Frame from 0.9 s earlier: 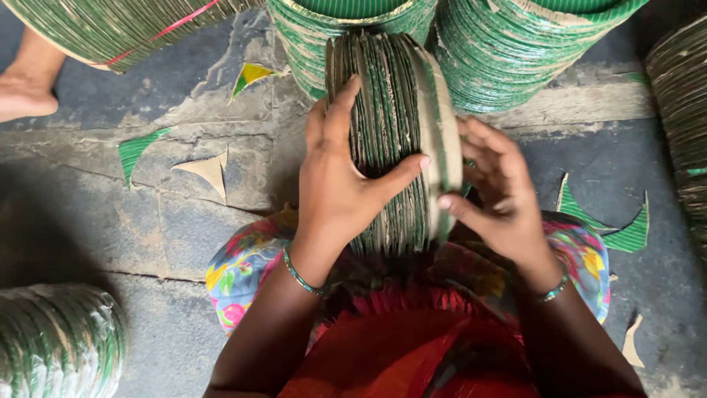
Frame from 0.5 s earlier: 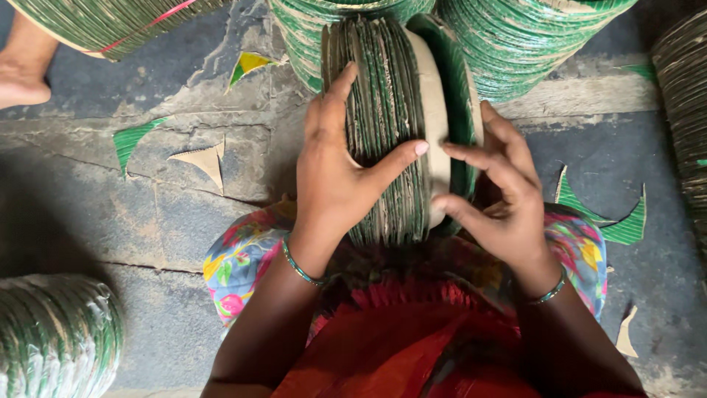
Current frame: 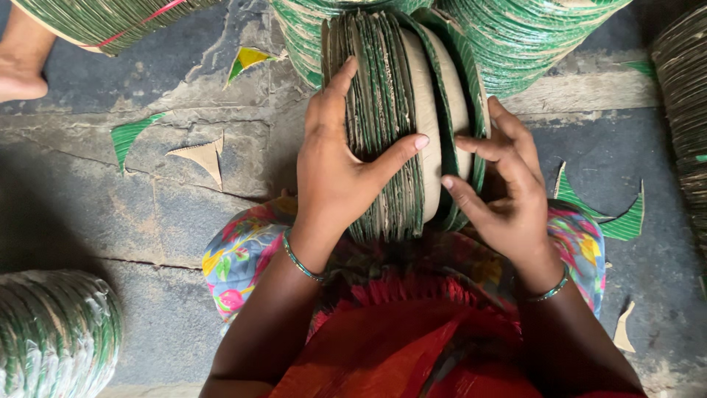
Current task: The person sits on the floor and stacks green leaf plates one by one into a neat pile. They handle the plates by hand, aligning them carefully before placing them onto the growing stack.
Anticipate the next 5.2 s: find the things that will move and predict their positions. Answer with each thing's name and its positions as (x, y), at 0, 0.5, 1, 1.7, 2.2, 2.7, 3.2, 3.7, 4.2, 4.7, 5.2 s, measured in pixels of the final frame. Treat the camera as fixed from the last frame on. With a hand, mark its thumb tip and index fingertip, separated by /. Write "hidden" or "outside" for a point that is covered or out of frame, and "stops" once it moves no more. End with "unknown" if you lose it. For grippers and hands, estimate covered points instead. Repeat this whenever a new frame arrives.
short stack of green leaf plates: (376, 127) (383, 129) (384, 129) (311, 156) (297, 113) (158, 185) (164, 183) stops
stack of green leaf plates: (458, 116) (458, 112) (462, 109) (475, 130) (417, 115) (392, 138) (411, 142) (495, 82) outside outside outside
left hand: (420, 141)/(346, 60) (421, 147)/(349, 67) (422, 145)/(350, 66) (350, 188)/(229, 132) (339, 174)/(350, 113) (251, 208)/(243, 149) (308, 122)/(344, 123) (271, 98)/(296, 47) outside outside outside
right hand: (445, 180)/(461, 140) (431, 198)/(451, 145) (421, 214)/(454, 142) (511, 174)/(567, 122) (471, 158)/(491, 116) (456, 163)/(454, 151) (486, 148)/(480, 145) (625, 50)/(583, 22) outside outside outside

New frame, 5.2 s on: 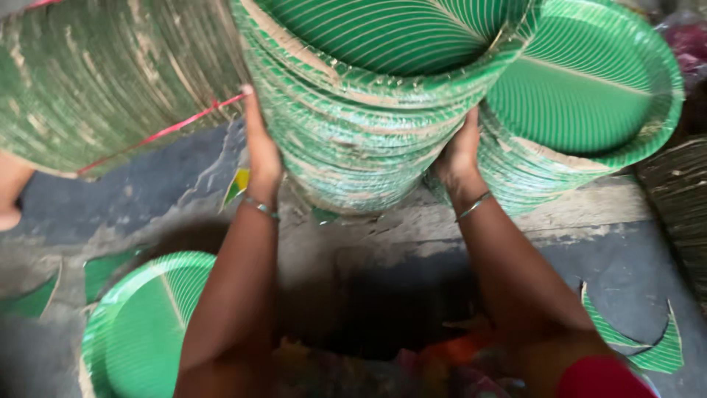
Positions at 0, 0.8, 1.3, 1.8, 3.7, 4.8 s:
stack of green leaf plates: (381, 55) (331, 82) (676, 14) (634, 62) outside outside
tall stack of green leaf plates: (359, 177) (359, 177) (359, 177) (359, 177) outside outside
left hand: (241, 86)/(266, 69) (321, 97)/(328, 92) outside (509, 47)/(493, 20) outside outside
right hand: (475, 91)/(438, 79) (499, 140)/(464, 127) outside outside unknown

